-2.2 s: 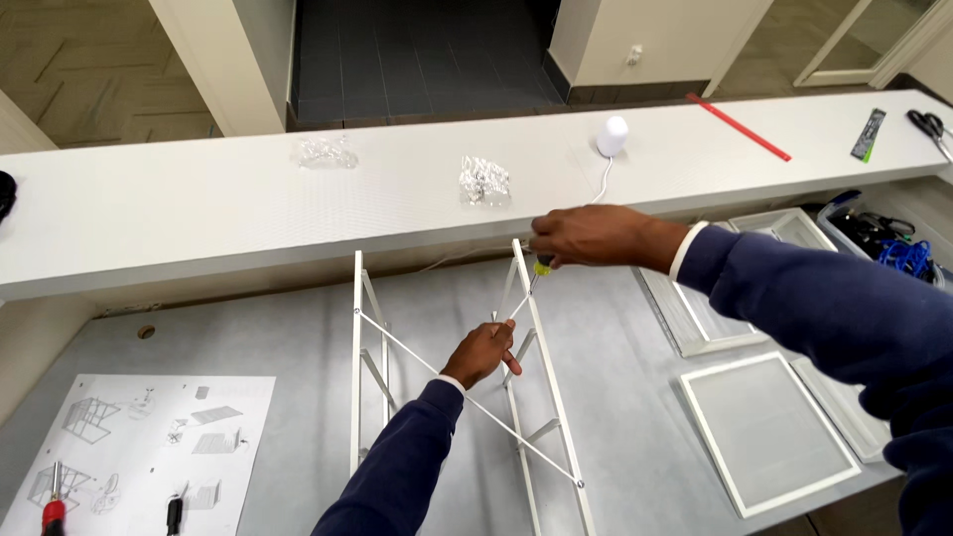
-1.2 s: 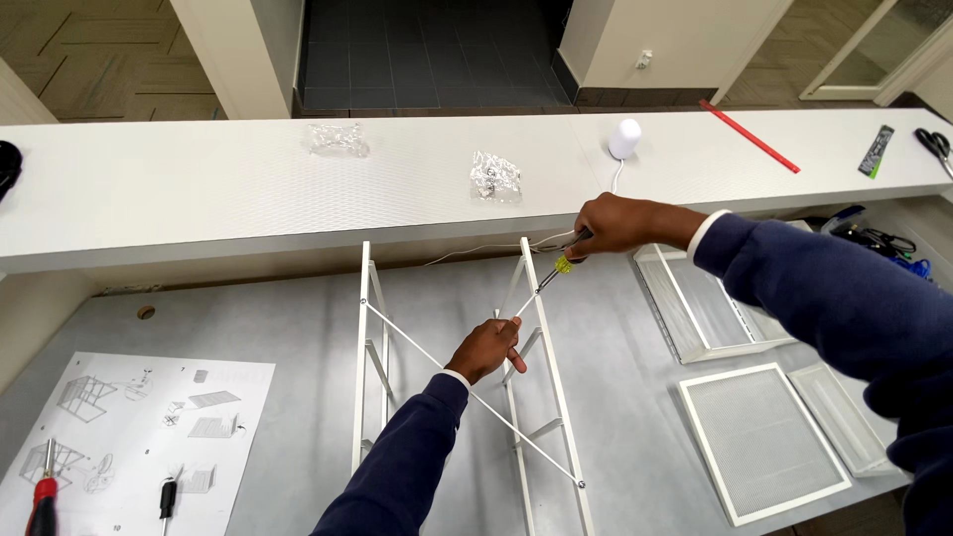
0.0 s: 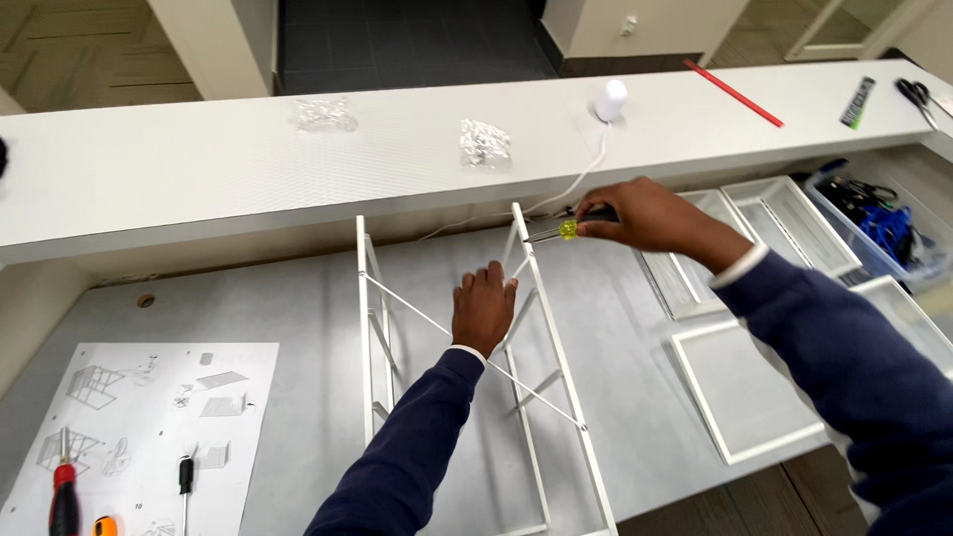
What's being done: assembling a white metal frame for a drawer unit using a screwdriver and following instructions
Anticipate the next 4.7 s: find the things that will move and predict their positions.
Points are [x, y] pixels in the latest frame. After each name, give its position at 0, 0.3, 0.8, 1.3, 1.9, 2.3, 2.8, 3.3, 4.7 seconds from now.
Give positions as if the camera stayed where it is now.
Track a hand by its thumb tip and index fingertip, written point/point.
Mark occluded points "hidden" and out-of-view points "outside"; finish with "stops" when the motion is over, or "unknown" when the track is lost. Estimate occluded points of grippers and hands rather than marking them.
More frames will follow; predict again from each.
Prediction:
screwdriver with black and yellow-green handle: [572, 228] [637, 383] [633, 436] [632, 434] [639, 432] [641, 432] [619, 423] [617, 423] [580, 451]
left hand: [514, 282]/[500, 283] [559, 343]/[557, 332] [575, 362]/[564, 354] [576, 361]/[564, 357] [576, 361]/[565, 356] [577, 362]/[566, 357] [577, 364]/[565, 358] [578, 364]/[567, 361] [448, 474]/[454, 469]
right hand: [580, 231]/[579, 219] [649, 391]/[639, 370] [638, 447]/[632, 421] [641, 447]/[634, 417] [652, 446]/[642, 416] [657, 447]/[648, 418] [616, 436]/[644, 434] [656, 429]/[643, 410] [600, 482]/[590, 429]

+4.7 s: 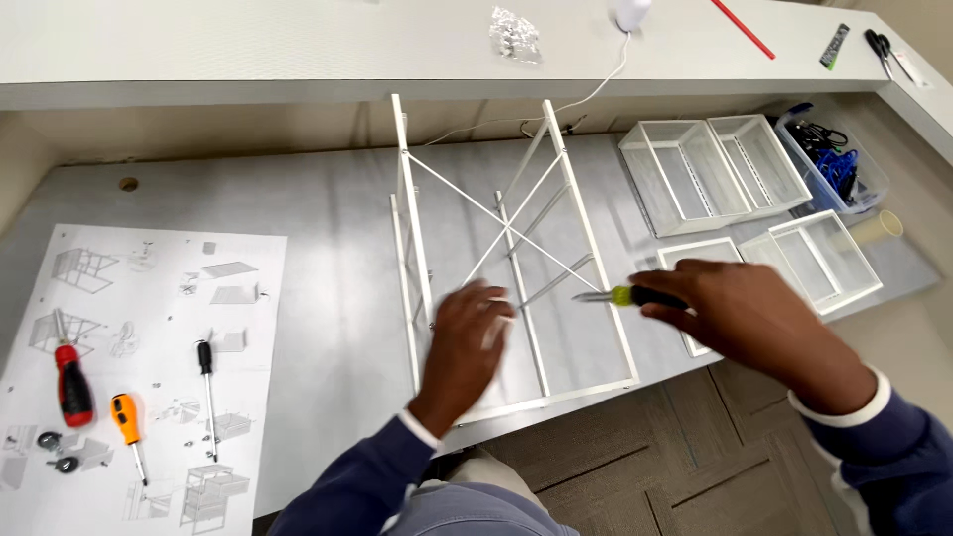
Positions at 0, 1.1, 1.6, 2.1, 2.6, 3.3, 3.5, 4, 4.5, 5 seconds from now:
screwdriver with black and yellow-green handle: [627, 296] [445, 310] [442, 306] [448, 309] [443, 311] [452, 306] [463, 302] [455, 310] [450, 335] [459, 315]
left hand: [505, 323]/[512, 318] [457, 298]/[442, 268] [462, 296]/[444, 267] [459, 295]/[443, 269] [456, 295]/[441, 271] [456, 296]/[440, 272] [455, 297]/[439, 272] [457, 298]/[440, 272] [457, 297]/[442, 254] [452, 299]/[441, 256]
right hand: [646, 317]/[635, 280] [483, 319]/[466, 319] [468, 311]/[440, 283] [445, 296]/[489, 284] [455, 325]/[440, 293] [474, 311]/[470, 289] [470, 307]/[494, 272] [470, 321]/[472, 288] [484, 361]/[462, 338] [486, 328]/[483, 304]

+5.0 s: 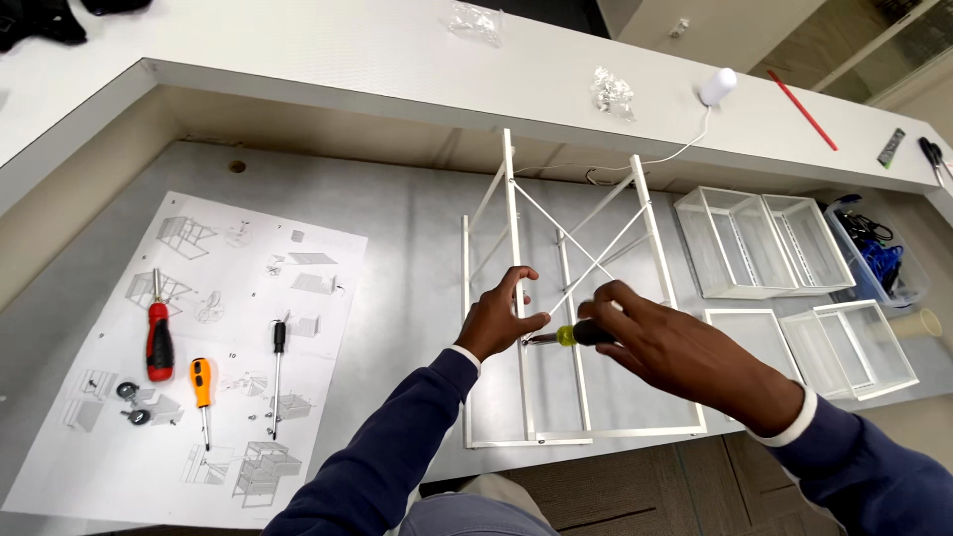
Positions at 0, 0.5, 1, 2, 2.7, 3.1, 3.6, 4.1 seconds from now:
screwdriver with black and yellow-green handle: [570, 335] [561, 328] [570, 331] [560, 340] [559, 343] [567, 344] [627, 338] [699, 372]
left hand: [545, 320]/[536, 279] [546, 321]/[535, 281] [548, 321]/[537, 280] [543, 324]/[533, 285] [545, 325]/[535, 285] [544, 325]/[536, 284] [536, 314]/[496, 261] [514, 273]/[507, 263]
right hand: [597, 352]/[595, 329] [573, 327]/[601, 316] [581, 315]/[592, 318] [573, 360]/[587, 338] [574, 362]/[585, 344] [578, 359]/[586, 339] [650, 376]/[636, 338] [685, 409]/[675, 368]

